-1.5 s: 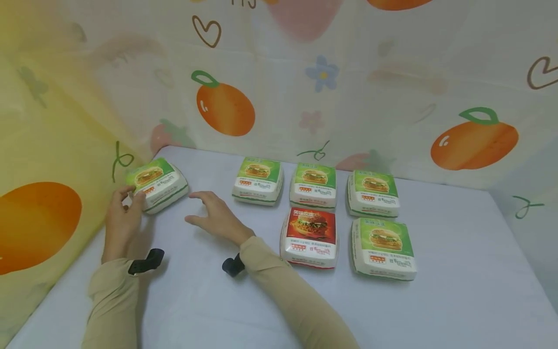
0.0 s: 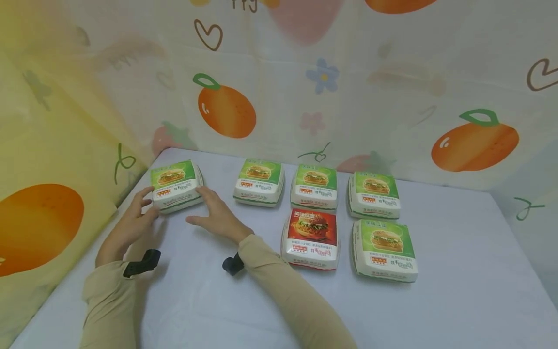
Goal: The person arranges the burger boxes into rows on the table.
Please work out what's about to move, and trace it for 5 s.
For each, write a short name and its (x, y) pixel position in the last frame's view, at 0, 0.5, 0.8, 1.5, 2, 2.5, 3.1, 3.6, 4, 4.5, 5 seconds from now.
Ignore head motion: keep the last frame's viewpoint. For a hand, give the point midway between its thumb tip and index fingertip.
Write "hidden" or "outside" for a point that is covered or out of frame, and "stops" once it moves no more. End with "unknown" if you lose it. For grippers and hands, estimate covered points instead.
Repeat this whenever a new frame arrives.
green and white burger box: (177, 186) (179, 191) (181, 196) (183, 202) (185, 207) (195, 215) (205, 222) (213, 227) (221, 229) (232, 229) (239, 228)
left hand: (152, 195) (154, 195) (155, 196) (160, 198) (163, 205) (172, 211) (182, 216) (190, 221) (199, 223) (210, 223) (217, 223)
right hand: (188, 202) (189, 203) (192, 205) (195, 204) (197, 209) (206, 219) (217, 228) (225, 233) (233, 236) (243, 237) (249, 237)

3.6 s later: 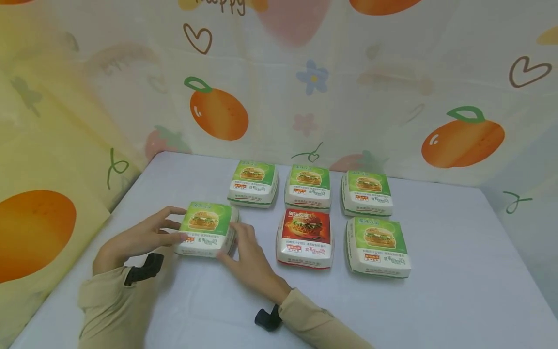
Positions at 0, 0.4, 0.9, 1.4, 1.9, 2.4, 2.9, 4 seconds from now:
green and white burger box: (208, 229) (216, 231) (226, 231) (233, 230) (238, 229) stops
left hand: (184, 223) (194, 226) (204, 225) (212, 225) (215, 223) (217, 224) (216, 225) (211, 220)
right hand: (219, 235) (228, 237) (238, 239) (244, 238) (247, 236) (249, 236) (249, 236) (243, 254)

